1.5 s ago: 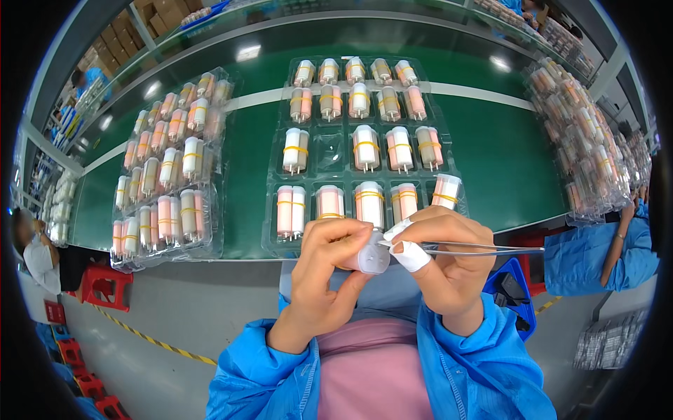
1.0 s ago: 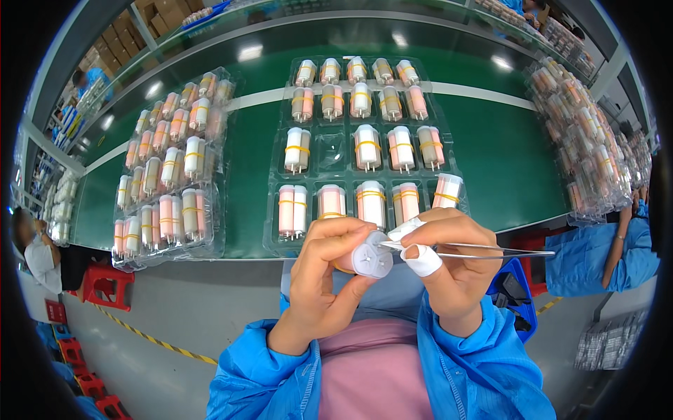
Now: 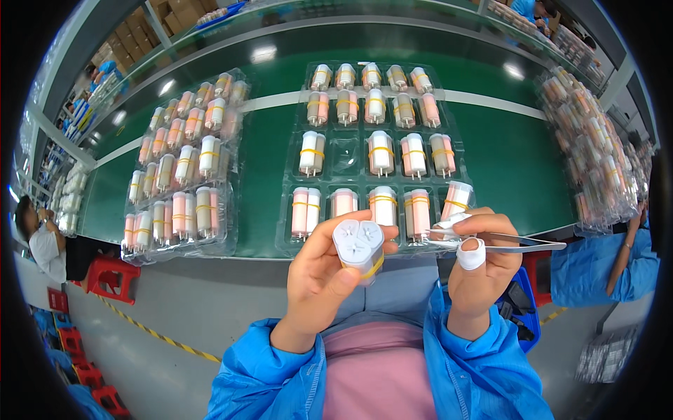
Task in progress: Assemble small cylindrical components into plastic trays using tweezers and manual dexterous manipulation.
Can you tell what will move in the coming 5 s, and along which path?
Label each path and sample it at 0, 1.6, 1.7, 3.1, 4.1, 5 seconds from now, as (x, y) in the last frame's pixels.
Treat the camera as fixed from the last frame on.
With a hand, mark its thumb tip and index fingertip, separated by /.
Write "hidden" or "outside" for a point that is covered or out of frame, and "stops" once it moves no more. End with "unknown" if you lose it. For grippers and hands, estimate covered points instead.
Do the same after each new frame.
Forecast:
metal tweezers with white tips: (494, 244) (522, 204) (522, 204) hidden (514, 207) (507, 209)
rubber-banded bundle of three cylinders: (360, 248) (412, 171) (414, 170) (418, 177) hidden (366, 139)
rubber-banded bundle of three cylinders: (381, 152) (381, 152) (381, 152) (381, 152) (381, 152) (299, 215)
left hand: (359, 269)/(361, 209) (428, 194)/(423, 129) (425, 195)/(424, 128) (418, 201)/(426, 125) (379, 165)/(377, 134) (294, 221)/(280, 188)
right hand: (456, 246)/(461, 225) (504, 196)/(507, 187) (504, 196)/(507, 187) unknown

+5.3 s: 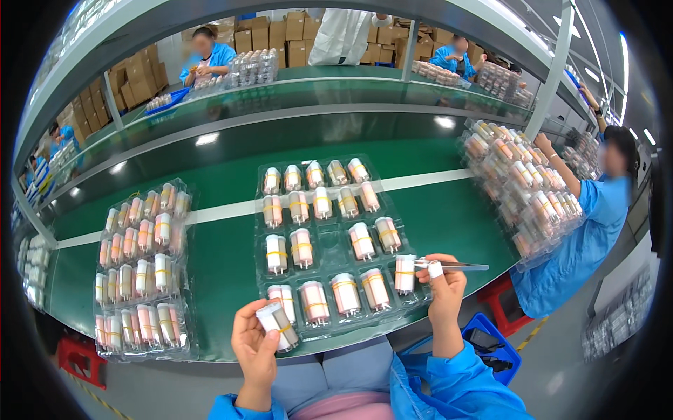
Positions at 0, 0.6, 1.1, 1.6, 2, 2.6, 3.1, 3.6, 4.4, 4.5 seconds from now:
metal tweezers with white tips: (450, 266) (449, 306) (375, 369) stops
rubber-banded bundle of three cylinders: (278, 327) (279, 360) (314, 383) stops
left hand: (276, 329)/(262, 301) (308, 376)/(273, 330) (331, 398)/(321, 362) (333, 402)/(328, 362) (332, 402)/(326, 362) (334, 402)/(326, 361) (333, 402)/(325, 361) (332, 397)/(322, 358) (337, 396)/(324, 368) (338, 395)/(324, 366)
right hand: (432, 264)/(429, 258) (441, 307)/(432, 294) (343, 384)/(343, 368) (340, 385)/(334, 374) stops

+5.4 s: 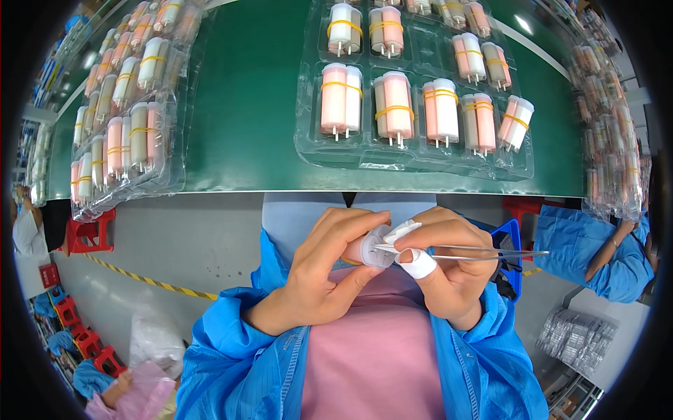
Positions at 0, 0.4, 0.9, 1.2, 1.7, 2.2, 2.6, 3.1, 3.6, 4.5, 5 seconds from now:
metal tweezers with white tips: (462, 252) (462, 252) (468, 245) (469, 244) (467, 248) (467, 248) (467, 250) (469, 258) (469, 265) (467, 263) (477, 252)
rubber-banded bundle of three cylinders: (369, 248) (369, 249) (371, 251) (368, 246) (367, 255) (366, 254) (366, 256) (367, 262) (368, 261) (366, 259) (365, 255)
left hand: (379, 270)/(382, 217) (379, 269)/(385, 218) (377, 262)/(387, 217) (380, 264)/(382, 213) (384, 269)/(382, 224) (381, 269)/(374, 224) (374, 263)/(378, 226) (374, 266)/(381, 230) (376, 267)/(382, 231) (377, 265)/(374, 229) (386, 282)/(377, 221)

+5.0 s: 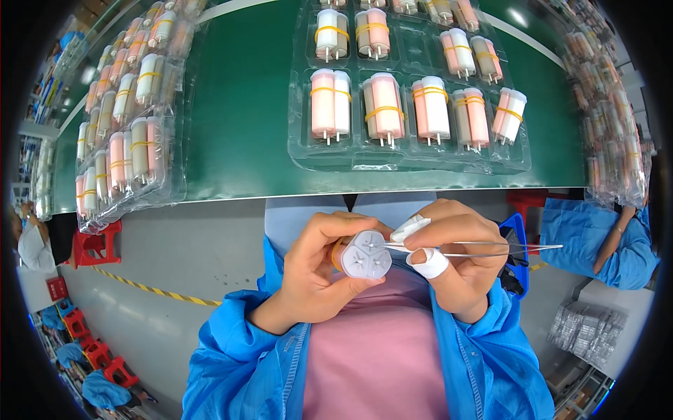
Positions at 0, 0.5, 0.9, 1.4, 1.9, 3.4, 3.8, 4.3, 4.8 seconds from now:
metal tweezers with white tips: (472, 248) (463, 261) (460, 264) (460, 259) stops
right hand: (403, 258)/(408, 239) (391, 263)/(396, 246) (385, 264)/(389, 246) (389, 262)/(394, 244) (390, 259)/(395, 245) (391, 261)/(396, 243) (387, 254)/(392, 241) (393, 258)/(401, 241) (391, 268)/(400, 244)

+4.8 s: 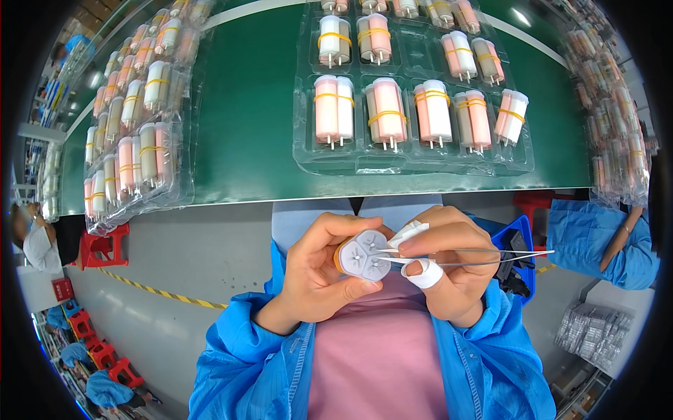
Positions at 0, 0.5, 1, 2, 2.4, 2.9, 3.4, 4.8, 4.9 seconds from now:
metal tweezers with white tips: (463, 256) (462, 270) (461, 270) (464, 270) (463, 271) (462, 271) (463, 273) (468, 242) (468, 242)
left hand: (380, 293)/(373, 222) (388, 284)/(381, 233) (386, 282)/(382, 231) (387, 279)/(383, 228) (388, 283)/(381, 229) (385, 275)/(377, 225) stops
right hand: (394, 269)/(403, 245) (389, 270)/(400, 249) (388, 270)/(399, 249) (389, 265)/(397, 247) (389, 267)/(397, 249) (385, 267)/(393, 247) (388, 268)/(396, 248) (412, 260)/(427, 221) (412, 260)/(426, 220)

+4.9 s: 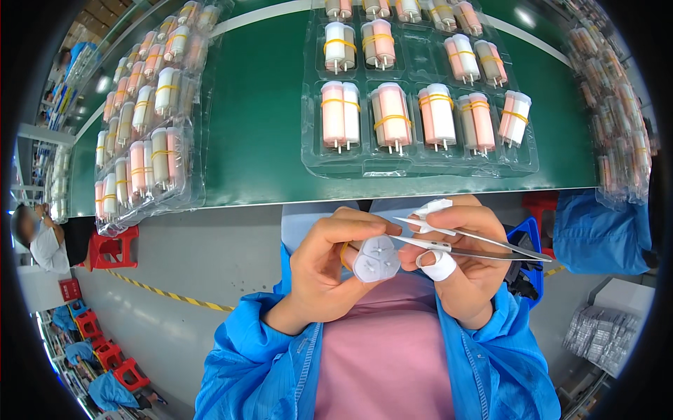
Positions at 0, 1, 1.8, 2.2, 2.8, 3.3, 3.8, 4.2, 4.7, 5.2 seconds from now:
metal tweezers with white tips: (471, 243) (469, 260) (475, 267) (470, 276) (470, 262) (475, 262) (472, 269) stops
left hand: (394, 275)/(381, 230) (394, 288)/(387, 222) (396, 278)/(397, 226) (396, 278)/(398, 226) (399, 278)/(399, 218) stops
right hand: (416, 261)/(430, 221) (410, 270)/(421, 230) (406, 273)/(419, 248) (402, 277)/(416, 250) (404, 268)/(417, 247) (410, 269)/(421, 244) (404, 268)/(416, 243) (402, 269)/(414, 245) (404, 266)/(414, 245) (402, 262)/(411, 241)

